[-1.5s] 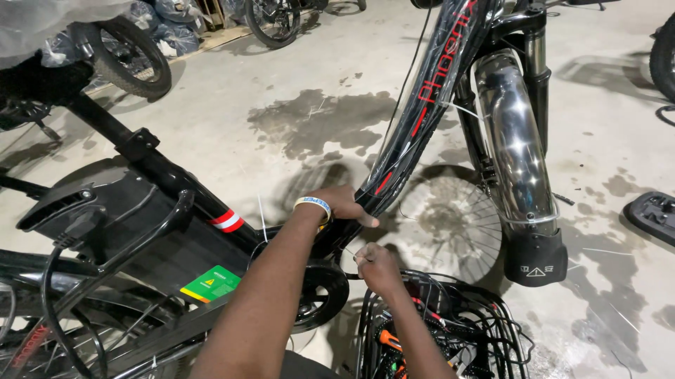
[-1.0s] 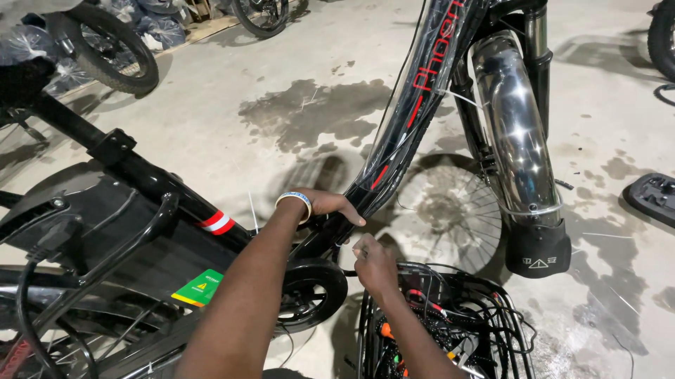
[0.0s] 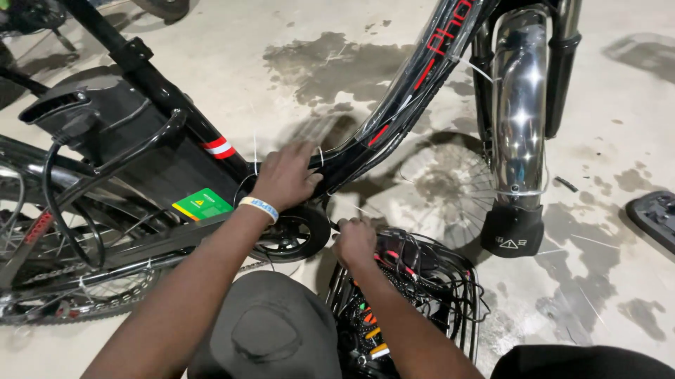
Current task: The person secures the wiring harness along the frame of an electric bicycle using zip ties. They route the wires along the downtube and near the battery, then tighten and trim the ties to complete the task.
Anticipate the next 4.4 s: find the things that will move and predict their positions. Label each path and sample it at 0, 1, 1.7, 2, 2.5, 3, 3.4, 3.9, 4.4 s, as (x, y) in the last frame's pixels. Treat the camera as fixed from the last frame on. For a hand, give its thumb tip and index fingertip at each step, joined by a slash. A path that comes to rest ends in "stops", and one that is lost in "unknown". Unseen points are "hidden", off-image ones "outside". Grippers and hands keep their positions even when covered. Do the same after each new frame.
black wire basket of tools: (406, 311) (406, 311) (406, 311) (406, 311) (392, 324) (419, 310) stops
black wiring harness cable: (364, 234) (344, 223) (373, 225) (356, 257) (319, 267) (282, 288) (311, 281) (252, 306) (288, 296)
left hand: (323, 177)/(314, 146) (304, 173)/(296, 158) (305, 171)/(297, 162) (311, 175)/(303, 156) (323, 288)/(321, 273) (344, 303)/(343, 293) (343, 304)/(344, 288) (229, 310)/(233, 322) (314, 305)/(309, 298)
right hand: (341, 238)/(341, 231) (342, 231)/(337, 222) (390, 222)/(398, 227) (373, 204)/(376, 212) (354, 215)/(347, 223) (335, 228)/(336, 235) (354, 249)/(335, 251) (264, 282)/(273, 282) (308, 259)/(319, 267)

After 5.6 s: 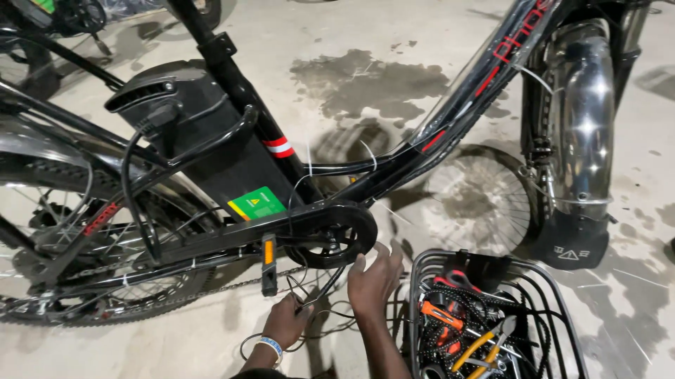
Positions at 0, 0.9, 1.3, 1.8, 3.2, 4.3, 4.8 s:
black wiring harness cable: (320, 297) (327, 294) (342, 290) (326, 275) (320, 284) (266, 310) (266, 310)
left hand: (311, 307)/(299, 315) (306, 309)/(305, 304) (322, 320)/(323, 311) (299, 295)/(291, 290) (284, 283)/(288, 297) (56, 207)/(59, 192) (127, 166)/(127, 167)
right hand: (361, 258)/(373, 246) (336, 278)/(335, 284) (347, 270)/(355, 277) (343, 259)/(346, 258) (320, 217)/(318, 226) (204, 173)/(197, 168) (202, 180)/(194, 175)

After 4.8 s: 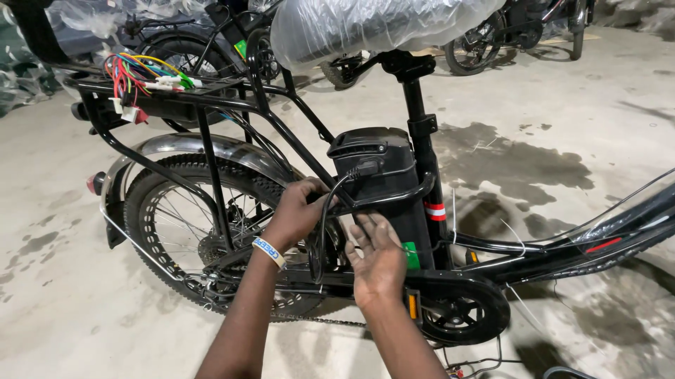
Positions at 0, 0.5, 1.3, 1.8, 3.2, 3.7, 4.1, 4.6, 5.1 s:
left hand: (333, 197)/(333, 198) (336, 192)/(333, 195) (314, 182)/(314, 173) (376, 191)/(385, 187) (326, 172)/(328, 192) (300, 158)/(294, 160) (319, 189)/(327, 185) (501, 247)/(501, 234) (607, 362)/(606, 352)
right hand: (382, 221)/(373, 215) (375, 217)/(376, 214) (400, 216)/(394, 221) (407, 211)/(401, 218) (354, 184)/(361, 186) (363, 193)/(365, 184) (409, 198)/(412, 194) (545, 249)/(551, 250) (627, 344)/(635, 356)

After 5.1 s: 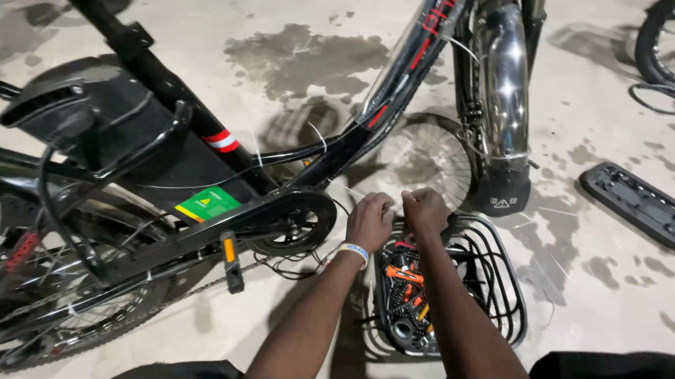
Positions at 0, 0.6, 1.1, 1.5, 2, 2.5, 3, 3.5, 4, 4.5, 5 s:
black wire basket of tools: (448, 286) (451, 255) (454, 268) (448, 294) (503, 322) hidden hidden hidden outside outside outside
left hand: (391, 212)/(390, 204) (392, 231)/(361, 220) (365, 232)/(376, 233) (411, 268)/(389, 255) (427, 279)/(412, 302) outside unknown
right hand: (405, 190)/(412, 195) (477, 242)/(511, 249) (524, 272)/(525, 311) (503, 323)/(504, 363) (585, 328)/(578, 362) outside unknown

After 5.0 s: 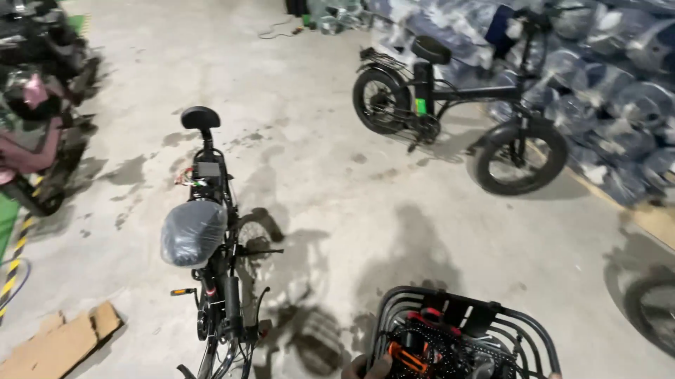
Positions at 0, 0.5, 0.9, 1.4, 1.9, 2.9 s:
black wire basket of tools: (459, 353) (374, 222) (320, 177) (283, 160) (285, 205) (288, 262)
left hand: (378, 344)/(375, 350) (333, 246)/(338, 256) (290, 202)/(298, 213) (267, 181)/(276, 187) (293, 218)/(305, 223) (289, 280)/(300, 291)

